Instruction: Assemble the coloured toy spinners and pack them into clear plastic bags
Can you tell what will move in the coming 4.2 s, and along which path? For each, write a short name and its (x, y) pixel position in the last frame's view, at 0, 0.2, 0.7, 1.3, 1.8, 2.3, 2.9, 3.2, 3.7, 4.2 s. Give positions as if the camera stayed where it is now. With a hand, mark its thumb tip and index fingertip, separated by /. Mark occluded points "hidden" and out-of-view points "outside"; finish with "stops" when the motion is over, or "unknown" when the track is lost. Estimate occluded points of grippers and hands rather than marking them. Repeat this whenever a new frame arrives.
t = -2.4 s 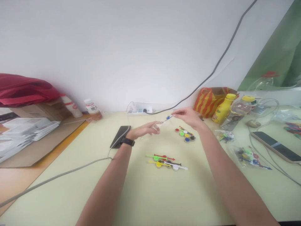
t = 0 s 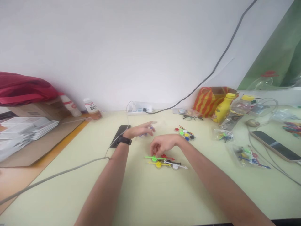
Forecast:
clear plastic bag: (153, 129) (153, 129) (154, 129) (156, 130) (156, 131) (157, 131) (154, 124) (156, 123) (159, 124) (161, 126)
blue spinner arrow: (145, 134) (145, 133) (147, 134) (152, 135) (153, 135) (153, 135) (149, 127) (151, 128) hidden hidden
red spinner arrow: (164, 156) (163, 152) (174, 112) (164, 125) (159, 129) (158, 130) (150, 126) (153, 127) hidden hidden
green spinner arrow: (155, 159) (155, 159) (155, 159) (155, 159) (155, 159) (155, 159) (155, 159) (154, 159) (158, 129) (173, 114)
left hand: (153, 134)/(158, 123) (153, 134)/(158, 123) (154, 133)/(160, 123) (158, 133)/(167, 125) (160, 134)/(169, 126) (161, 127)/(167, 124) (153, 119)/(153, 123) (156, 122)/(155, 124) (162, 128)/(161, 124) (167, 131)/(166, 125)
right hand: (156, 163)/(153, 158) (158, 152)/(157, 150) (182, 110)/(181, 110) (170, 122)/(168, 121) (164, 125)/(165, 124) (168, 128)/(166, 127) (166, 117)/(166, 116) (157, 159)/(156, 157) (160, 128)/(157, 129) (172, 111)/(171, 112)

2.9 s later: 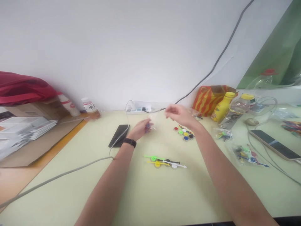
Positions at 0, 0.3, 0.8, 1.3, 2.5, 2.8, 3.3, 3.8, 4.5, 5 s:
clear plastic bag: (153, 124) (155, 123) (158, 124) (160, 125) (164, 129) (164, 127) (164, 128) stops
blue spinner arrow: (148, 127) (151, 128) hidden hidden (162, 132) hidden hidden hidden hidden hidden
red spinner arrow: (150, 126) (152, 126) hidden hidden (165, 130) (165, 130) (164, 130) hidden hidden hidden
green spinner arrow: (153, 158) (153, 158) (156, 128) (171, 113) (169, 129) (168, 129) stops
black spinner arrow: (166, 161) (166, 161) (166, 161) (166, 161) (166, 161) (166, 161) (166, 161) (163, 159) (169, 108) (161, 130)
yellow spinner arrow: (157, 164) (157, 164) (157, 164) (157, 164) (157, 164) (157, 164) (157, 164) (155, 157) stops
left hand: (152, 118)/(152, 122) (155, 122)/(154, 123) (161, 127)/(160, 123) (166, 130)/(165, 124) (163, 129)/(162, 127) (164, 134)/(163, 126) (166, 132)/(165, 127) (165, 134)/(164, 128) (166, 136)/(166, 129) (166, 137)/(166, 128)
right hand: (165, 116)/(165, 116) (156, 158)/(155, 156) (159, 127)/(155, 129) (171, 110)/(170, 111) (166, 122)/(167, 125) (162, 160)/(159, 153) (160, 170)/(158, 165) (159, 159)/(155, 157) (171, 106)/(172, 106) (170, 116)/(168, 116)

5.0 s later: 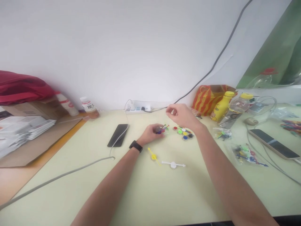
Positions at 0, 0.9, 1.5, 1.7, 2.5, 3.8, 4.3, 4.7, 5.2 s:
white spinner arrow: (173, 165) (159, 131) (165, 117) (159, 128) hidden hidden (155, 130) (155, 131) (153, 131)
yellow spinner arrow: (154, 157) (154, 157) (154, 157) (154, 157) (151, 134) (161, 128) (160, 130) stops
left hand: (165, 136)/(165, 127) (164, 133)/(163, 128) (165, 134)/(164, 128) (165, 134)/(164, 128) (162, 132)/(160, 129) (157, 122)/(157, 121) (157, 122)/(154, 124) (155, 122)/(155, 123) (151, 120)/(149, 120)
right hand: (169, 115)/(167, 115) (163, 127)/(162, 128) (171, 113)/(169, 113) (171, 115)/(168, 115) (149, 132)/(150, 134) (163, 116)/(165, 119) (164, 120)/(162, 116) (163, 121)/(163, 118) (162, 123)/(163, 122)

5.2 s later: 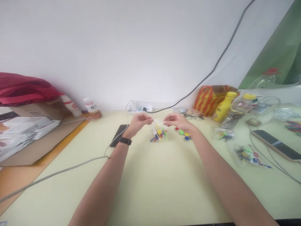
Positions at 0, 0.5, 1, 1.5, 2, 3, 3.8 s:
clear plastic bag: (159, 131) (166, 156) (165, 157) (163, 156) (164, 157) (164, 156) (168, 156)
blue spinner arrow: (156, 137) (162, 167) (161, 167) (158, 165) (159, 167) (160, 164) (164, 165)
red spinner arrow: (159, 136) (166, 165) (165, 165) (162, 163) (163, 165) (163, 163) (167, 163)
green spinner arrow: (164, 135) (172, 161) (171, 160) (170, 159) (171, 162) (171, 159) (174, 158)
white spinner arrow: (155, 132) (160, 157) (159, 157) (157, 155) (158, 157) (158, 155) (161, 156)
yellow spinner arrow: (159, 132) (166, 156) (165, 156) (163, 154) (164, 156) (164, 153) (166, 154)
left hand: (153, 121)/(151, 120) (157, 140)/(157, 138) (154, 141)/(157, 141) (158, 142)/(157, 137) stops
right hand: (164, 124)/(165, 123) (170, 143)/(170, 142) (173, 140)/(170, 141) (169, 142)/(168, 137) (168, 143)/(168, 142) (168, 142)/(168, 141) (173, 138)/(170, 139)

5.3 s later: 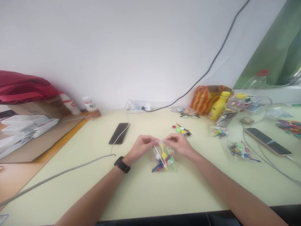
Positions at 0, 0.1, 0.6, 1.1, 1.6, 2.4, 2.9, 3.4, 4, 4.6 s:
clear plastic bag: (164, 157) (163, 155) (161, 151) (161, 154) (162, 152) (161, 155) (161, 154) (162, 153) (180, 127) (192, 126)
blue spinner arrow: (160, 165) (158, 164) (157, 159) (156, 160) (158, 159) (156, 161) (156, 160) (157, 160) (175, 134) hidden
red spinner arrow: (164, 163) (162, 161) (161, 156) (160, 159) (162, 157) (160, 160) (160, 159) (162, 158) (181, 134) hidden
green spinner arrow: (171, 160) (169, 158) (167, 154) (167, 156) (169, 154) (168, 156) (168, 156) (169, 155) (187, 133) hidden
white spinner arrow: (158, 156) (156, 154) (155, 150) (155, 152) (156, 150) (156, 152) (155, 151) (156, 152) (177, 126) hidden
yellow spinner arrow: (164, 155) (162, 154) (161, 149) (160, 151) (162, 149) (162, 152) (161, 151) (163, 151) (183, 129) hidden
left hand: (158, 142)/(160, 143) (157, 140)/(158, 143) (152, 138)/(155, 137) (156, 141)/(157, 136) (156, 140)/(156, 140) (161, 143)/(162, 144) (159, 143)/(159, 144) (159, 142)/(157, 145) (154, 136)/(150, 143) (152, 134)/(153, 143)
right hand: (164, 141)/(164, 143) (166, 140)/(166, 142) (168, 138)/(166, 136) (164, 141)/(164, 143) (167, 140)/(164, 138) (162, 143)/(162, 145) (164, 143)/(168, 146) (165, 143)/(166, 143) (190, 121)/(190, 123) (196, 124)/(196, 123)

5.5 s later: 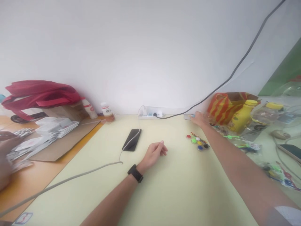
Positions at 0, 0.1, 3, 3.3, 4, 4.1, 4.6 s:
light blue earbud case: (193, 116) (193, 116) (260, 144) (260, 145) (258, 147) stops
white earbud: hidden hidden hidden outside (227, 145) (233, 146) (232, 138)
right hand: (192, 118)/(196, 116) (192, 118)/(195, 116) (247, 146)/(251, 137) (245, 146)/(248, 137) (240, 152)/(253, 138) (239, 154)/(254, 139) (237, 152)/(247, 136)

